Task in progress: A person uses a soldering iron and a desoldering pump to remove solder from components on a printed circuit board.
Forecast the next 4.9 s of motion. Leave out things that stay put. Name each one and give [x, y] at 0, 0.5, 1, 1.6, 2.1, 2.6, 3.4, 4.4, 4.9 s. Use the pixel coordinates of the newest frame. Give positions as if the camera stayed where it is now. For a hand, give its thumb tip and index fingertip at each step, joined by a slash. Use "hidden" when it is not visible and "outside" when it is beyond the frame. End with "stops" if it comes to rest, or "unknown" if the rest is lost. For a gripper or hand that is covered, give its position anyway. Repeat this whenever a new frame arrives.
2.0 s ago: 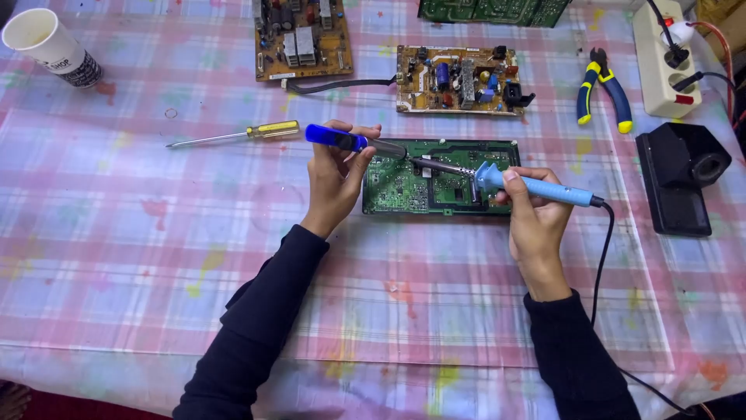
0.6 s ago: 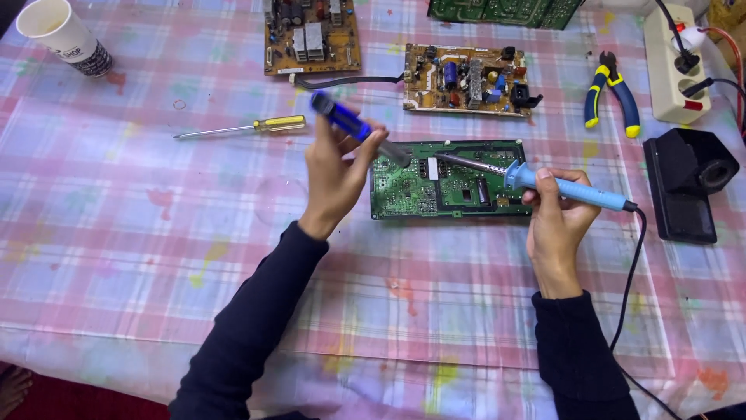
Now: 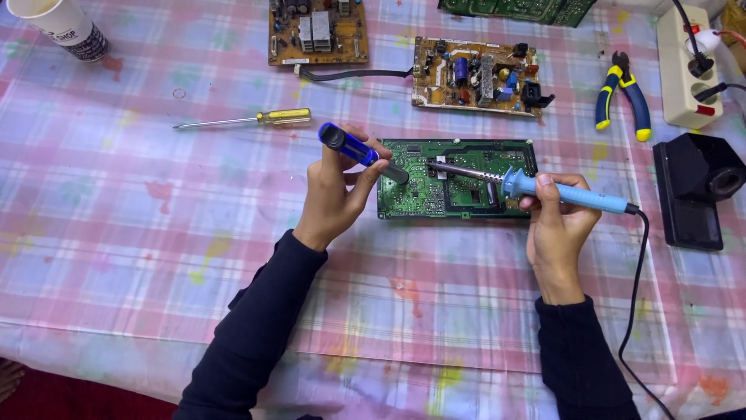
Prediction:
blue and grey desoldering pump: [366, 155] [366, 154] [366, 156] [364, 158] [351, 158] [323, 177] [317, 171] [350, 161] [354, 165]
light blue soldering iron: [532, 186] [531, 186] [531, 187] [520, 200] [515, 204] [514, 202] [473, 239] [476, 235] [502, 214]
left hand: [383, 162]/[365, 141] [383, 162]/[363, 141] [385, 163]/[365, 143] [384, 164]/[363, 145] [375, 158]/[356, 145] [371, 208]/[338, 175] [325, 168]/[312, 179] [367, 158]/[351, 140] [376, 166]/[360, 149]
right hand: [542, 172]/[543, 179] [541, 172]/[542, 179] [540, 175]/[539, 183] [529, 188]/[526, 195] [523, 193]/[523, 197] [525, 190]/[524, 198] [465, 244]/[470, 244] [468, 235]/[474, 236] [499, 212]/[511, 212]

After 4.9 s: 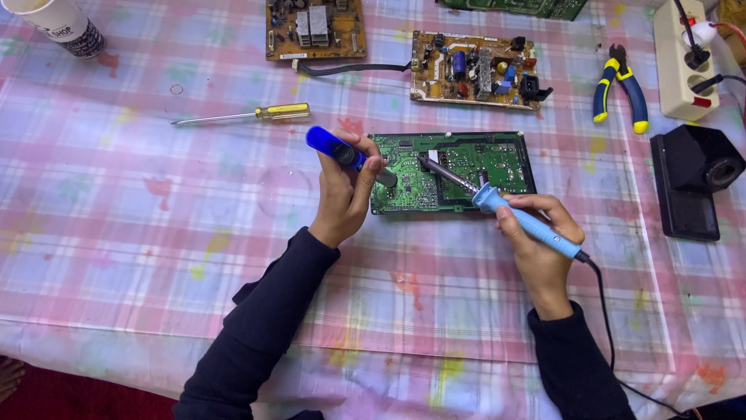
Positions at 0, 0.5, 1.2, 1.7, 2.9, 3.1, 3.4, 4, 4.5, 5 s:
blue and grey desoldering pump: [354, 159] [350, 145] [349, 146] [345, 143] [345, 143] [353, 141] [357, 140] [363, 142] [402, 133] [441, 96]
light blue soldering iron: [501, 207] [503, 204] [514, 191] [527, 165] [523, 166] [523, 167] [524, 167] [524, 167] [544, 167] [550, 166]
left hand: [375, 160]/[359, 142] [367, 148]/[356, 128] [365, 149]/[354, 128] [360, 146]/[351, 128] [362, 143]/[350, 128] [368, 150]/[355, 127] [373, 151]/[351, 128] [373, 150]/[354, 132] [421, 148]/[410, 119] [453, 110]/[450, 74]
right hand: [498, 204]/[511, 204] [504, 202]/[515, 202] [516, 190]/[524, 182] [535, 150]/[537, 154] [533, 152]/[534, 162] [533, 152]/[534, 162] [533, 153]/[534, 162] [535, 153]/[536, 164] [555, 152]/[554, 166] [565, 155]/[563, 167]

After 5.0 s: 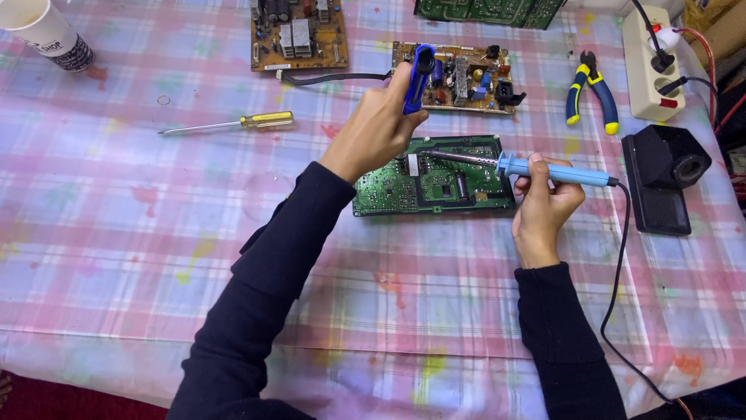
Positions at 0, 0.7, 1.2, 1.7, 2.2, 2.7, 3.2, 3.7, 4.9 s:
blue and grey desoldering pump: [411, 102] [310, 160] [314, 173] [324, 170] [300, 145] [330, 144] [335, 145] stops
light blue soldering iron: [521, 167] [504, 171] [501, 172] stops
left hand: [424, 115]/[419, 80] [367, 175]/[323, 158] [359, 178]/[325, 155] [347, 170]/[331, 166] [322, 150]/[282, 129] [344, 148]/[313, 122] [346, 151]/[318, 126] stops
right hand: [534, 156]/[534, 167] [513, 159]/[513, 167] stops

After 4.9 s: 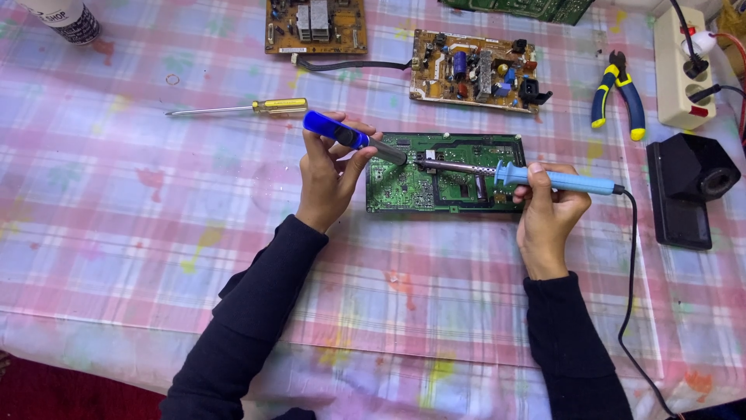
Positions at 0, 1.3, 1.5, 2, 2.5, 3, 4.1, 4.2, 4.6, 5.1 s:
light blue soldering iron: [520, 175] [521, 175] [521, 176] [520, 175] [521, 174] [519, 175] [521, 175] [521, 173] [501, 128] [489, 126]
right hand: [532, 162]/[533, 168] [533, 163]/[534, 169] [533, 163]/[534, 170] [531, 161]/[533, 167] [534, 161]/[534, 168] [530, 161]/[531, 168] [533, 160]/[532, 170] [531, 157]/[531, 169] [497, 112]/[504, 113] [476, 133]/[482, 119]

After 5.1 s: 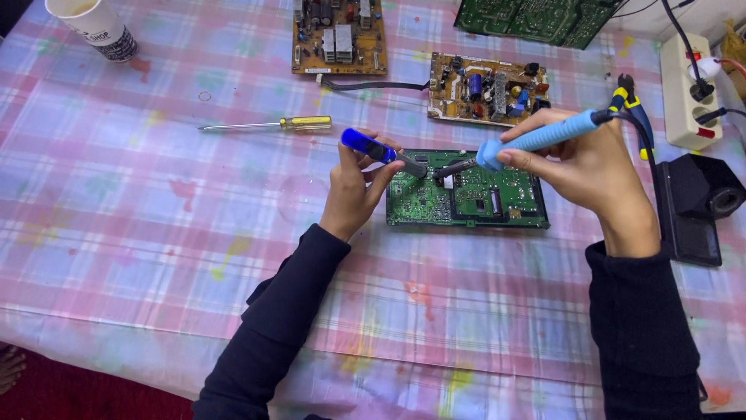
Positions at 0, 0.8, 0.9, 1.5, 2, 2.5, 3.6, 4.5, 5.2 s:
light blue soldering iron: [511, 148] [491, 123] [511, 126] [542, 174] [538, 175] [536, 173] [546, 178] [538, 174] [537, 175]
right hand: [499, 154]/[504, 142] [478, 125]/[481, 122] [502, 113]/[511, 114] [549, 163]/[556, 176] [545, 163]/[545, 171] [542, 161]/[545, 170] [555, 167]/[563, 179] [547, 161]/[544, 176] [548, 162]/[545, 176]

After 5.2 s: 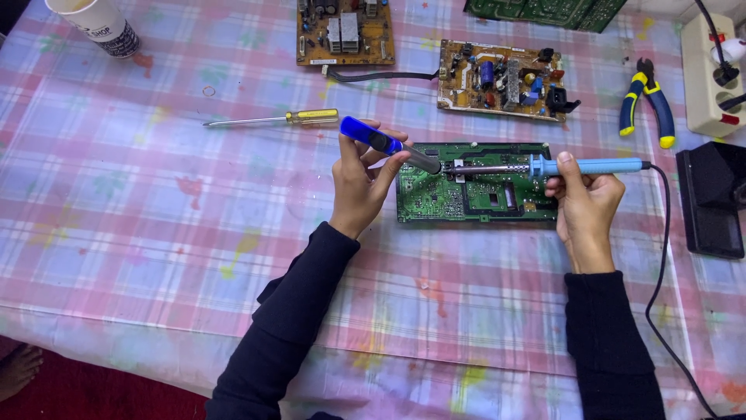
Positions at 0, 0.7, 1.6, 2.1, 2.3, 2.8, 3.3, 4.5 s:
blue and grey desoldering pump: [392, 146] [389, 143] [392, 145] [397, 148] [429, 144] [460, 114] [366, 141] [374, 146]
light blue soldering iron: [551, 167] [550, 169] [552, 168] [556, 168] [556, 168] [570, 169] [553, 172] [551, 180]
left hand: [406, 154]/[379, 131] [403, 152]/[376, 129] [405, 154]/[379, 130] [411, 159]/[385, 133] [442, 166]/[427, 138] [478, 127]/[462, 75] [384, 152]/[360, 132] [393, 157]/[366, 134]
right hand: [562, 153]/[559, 167] [563, 152]/[558, 171] [564, 152]/[559, 170] [568, 152]/[563, 171] [569, 151]/[565, 171] [586, 155]/[577, 174] [569, 160]/[567, 168] [563, 169]/[562, 175]

